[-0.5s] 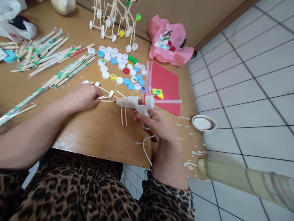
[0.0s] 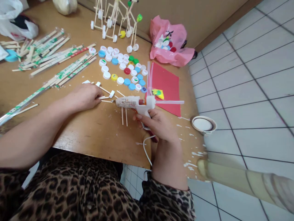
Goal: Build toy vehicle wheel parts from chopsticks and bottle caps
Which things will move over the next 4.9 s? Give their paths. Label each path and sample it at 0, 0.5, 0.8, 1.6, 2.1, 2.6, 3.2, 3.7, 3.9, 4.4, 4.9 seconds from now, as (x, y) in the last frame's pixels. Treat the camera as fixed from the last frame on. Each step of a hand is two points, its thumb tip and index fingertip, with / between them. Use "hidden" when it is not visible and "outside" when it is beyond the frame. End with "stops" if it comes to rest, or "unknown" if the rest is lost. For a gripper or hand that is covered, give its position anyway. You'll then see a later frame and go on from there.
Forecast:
white hot glue gun: (140, 104) (138, 105) (138, 105) (142, 104) (131, 101) (125, 102) stops
short wooden stick: (104, 98) (104, 98) (105, 98) (105, 97) (99, 90) stops
short wooden stick: (102, 97) (102, 97) (102, 97) (102, 97) (97, 90) stops
left hand: (98, 97)/(98, 104) (98, 98)/(99, 103) (98, 98)/(98, 103) (98, 98)/(100, 103) (93, 94)/(94, 95) stops
right hand: (133, 115)/(135, 117) (132, 115)/(134, 117) (132, 115)/(135, 118) (134, 113)/(135, 117) (125, 111)/(126, 115) (119, 113)/(121, 116) stops

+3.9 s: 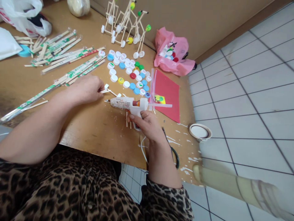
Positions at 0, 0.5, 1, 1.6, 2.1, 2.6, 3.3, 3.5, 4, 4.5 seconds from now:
white hot glue gun: (132, 106) (132, 105) (132, 105) (132, 106) (141, 105) (169, 102) (176, 125) stops
short wooden stick: (106, 91) (106, 92) (106, 92) (106, 92) (106, 91) (108, 88) (113, 83) (117, 87) (121, 99) (131, 94)
short wooden stick: (104, 91) (104, 91) (104, 91) (104, 91) (103, 91) (105, 87) (111, 82) (114, 86) (119, 98) (108, 78)
left hand: (99, 94)/(101, 96) (99, 95)/(100, 97) (99, 95)/(100, 97) (99, 94)/(101, 97) (98, 94)/(100, 97) (103, 90)/(102, 91) (114, 91)/(114, 89) (118, 96)/(117, 94) (122, 105)/(120, 105) (110, 83)/(109, 89)
right hand: (126, 115)/(128, 120) (126, 114)/(128, 120) (126, 115)/(129, 120) (126, 115)/(126, 120) (135, 114)/(135, 120) (175, 106)/(163, 107) (173, 126)/(177, 135) (173, 123)/(175, 128) (120, 93)/(125, 94) (131, 84)/(138, 91)

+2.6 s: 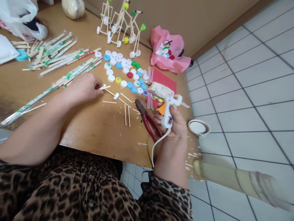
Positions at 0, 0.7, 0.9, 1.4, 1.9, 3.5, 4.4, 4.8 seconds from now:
white hot glue gun: (166, 99) (174, 122) stops
short wooden stick: (106, 88) (110, 83) (114, 86) (119, 99) (128, 94) (118, 105) (112, 102) (109, 101)
short wooden stick: (102, 87) (108, 82) (111, 86) (116, 98) (105, 78) (101, 110) (93, 118) (92, 119)
thin wooden stick: (109, 102) (109, 102) (109, 102) (109, 102) (109, 102) (108, 109) (105, 107) (105, 107)
left hand: (100, 91)/(100, 92) (111, 91)/(111, 88) (115, 96)/(115, 93) (120, 104)/(118, 105) (107, 84)/(107, 89) (102, 104)/(104, 110) (92, 110)/(103, 106) (92, 109)/(104, 107)
right hand: (171, 102)/(160, 105) (172, 123)/(176, 131) (171, 120)/(174, 125) (117, 93)/(122, 93) (128, 83)/(135, 90) (119, 98)/(125, 100) (118, 101)/(113, 101) (115, 99)/(111, 99)

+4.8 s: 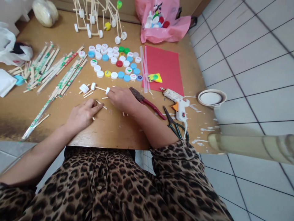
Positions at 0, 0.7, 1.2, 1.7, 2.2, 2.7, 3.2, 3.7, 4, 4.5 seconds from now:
right hand: (109, 95)/(107, 95) (107, 96)/(102, 98) (104, 96)/(103, 98) (103, 96)/(101, 99) (102, 96)/(101, 99) (101, 97)/(101, 101) (102, 97)/(101, 100) (102, 97)/(100, 100) stops

